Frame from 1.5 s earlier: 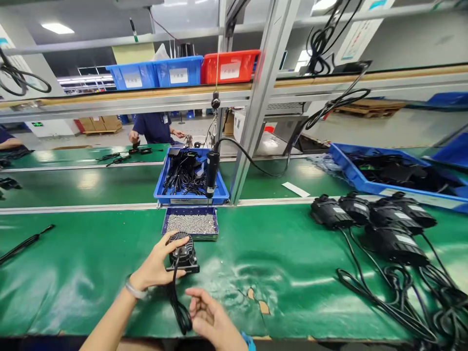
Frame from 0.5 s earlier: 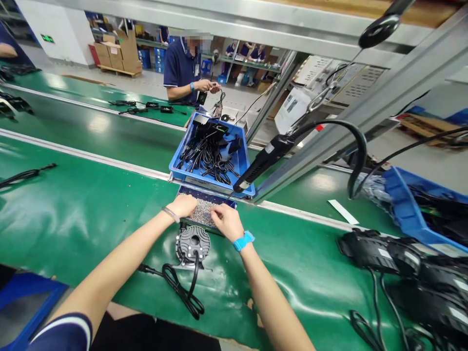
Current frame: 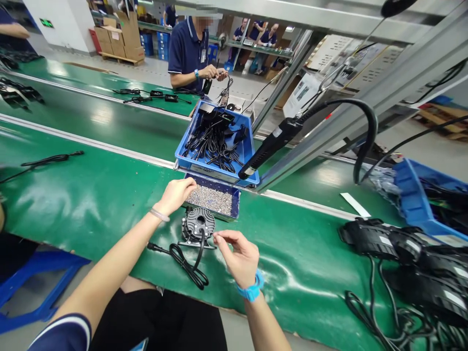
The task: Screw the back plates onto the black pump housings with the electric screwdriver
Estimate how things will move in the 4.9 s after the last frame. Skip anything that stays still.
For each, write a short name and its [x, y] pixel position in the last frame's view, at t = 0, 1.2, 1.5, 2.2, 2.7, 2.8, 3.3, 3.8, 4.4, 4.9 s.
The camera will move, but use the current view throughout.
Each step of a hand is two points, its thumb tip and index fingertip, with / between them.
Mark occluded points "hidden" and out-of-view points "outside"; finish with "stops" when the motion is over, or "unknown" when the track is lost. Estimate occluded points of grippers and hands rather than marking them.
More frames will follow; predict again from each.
left hand: [193, 188]/[195, 191] [187, 231]/[184, 233] [188, 200]/[189, 201] [197, 196]/[197, 198] [191, 204]/[192, 202] [191, 209]/[193, 207] [192, 211]/[195, 213] [186, 248]/[194, 212] [202, 258]/[199, 216] [201, 252]/[199, 220]
right hand: [218, 236]/[216, 237] [221, 207]/[214, 205] [210, 204]/[214, 204] [213, 209]/[208, 211] [215, 211]/[214, 213] [216, 210]/[215, 211] [213, 213]/[214, 212] [212, 214]/[210, 216] [216, 220]/[208, 219] [256, 163]/[270, 147]

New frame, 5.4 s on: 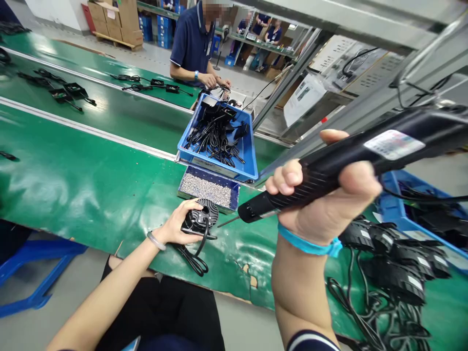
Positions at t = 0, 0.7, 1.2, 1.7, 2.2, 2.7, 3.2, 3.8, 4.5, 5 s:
black pump housing with cord: [200, 218] [201, 219] [201, 219] [203, 219] [203, 220] [210, 219] [210, 222] [203, 218] stops
black electric screwdriver: [344, 168] [310, 177] [314, 186] [271, 166] [246, 169] [259, 160] [248, 146] [275, 155] [315, 168] [337, 193]
left hand: [200, 238]/[200, 209] [202, 239]/[202, 210] [203, 240]/[203, 211] [207, 238]/[208, 209] [209, 241]/[209, 211] [220, 237]/[212, 212] [222, 237]/[213, 214] [216, 236]/[209, 208] [208, 231]/[218, 207] [208, 231]/[217, 209]

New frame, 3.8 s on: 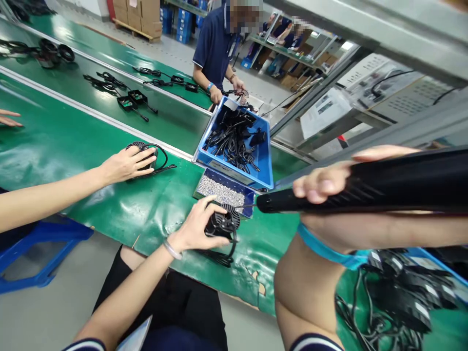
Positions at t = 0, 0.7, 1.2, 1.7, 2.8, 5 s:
black pump housing with cord: [222, 222] [212, 216] [212, 221] [206, 213] [216, 253] [344, 241]
black pump housing with cord: [139, 158] [139, 158] [139, 158] [139, 158] [139, 158] [159, 169]
black electric screwdriver: [330, 176] [353, 189] [382, 224] [300, 181] [307, 151] [307, 151]
left hand: [232, 241]/[227, 212] [224, 235]/[236, 213] [224, 235]/[235, 215] [219, 225]/[223, 192] [229, 262]/[227, 217] [165, 179]/[154, 158]

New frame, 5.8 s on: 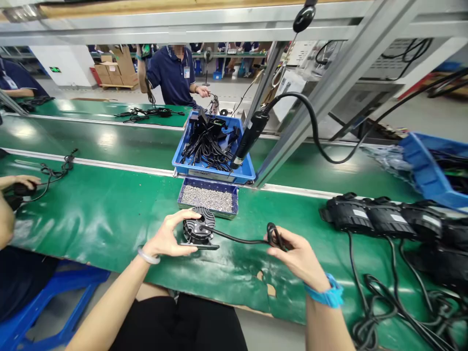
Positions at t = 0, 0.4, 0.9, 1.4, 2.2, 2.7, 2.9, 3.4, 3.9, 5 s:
left hand: [196, 249]/[198, 217] [196, 249]/[198, 219] [190, 209]/[194, 207] [198, 207]/[200, 208] [177, 213]/[179, 212] [192, 234]/[193, 237] [192, 233]/[191, 235] [184, 211]/[187, 210] [195, 204]/[197, 205] [194, 211]/[193, 211]
right hand: [265, 248]/[268, 245] [246, 219]/[245, 238] [208, 209]/[211, 208] [224, 223]/[223, 227] [226, 217]/[221, 221] [216, 209]/[220, 207] [219, 211]/[222, 209] [220, 202]/[219, 205] [217, 202]/[215, 208] [219, 220]/[210, 219]

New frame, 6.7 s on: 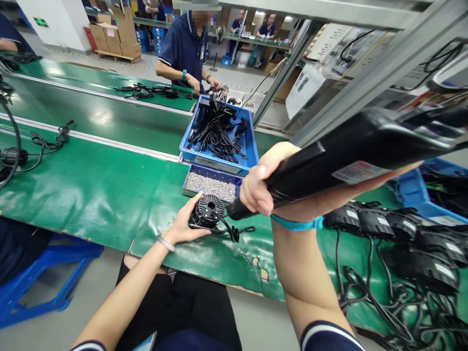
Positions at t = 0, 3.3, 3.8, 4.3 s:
left hand: [211, 232]/[203, 193] [207, 203]/[207, 207] [198, 212]/[207, 200] [213, 238]/[214, 210]

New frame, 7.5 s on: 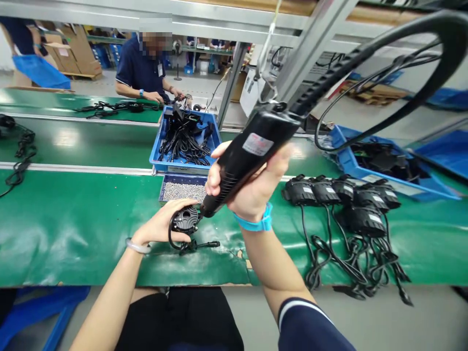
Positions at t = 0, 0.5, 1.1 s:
black electric screwdriver: [247, 156] [233, 162] [240, 181]
right hand: [300, 136]/[213, 158] [274, 153]/[197, 172] [291, 178]/[201, 203]

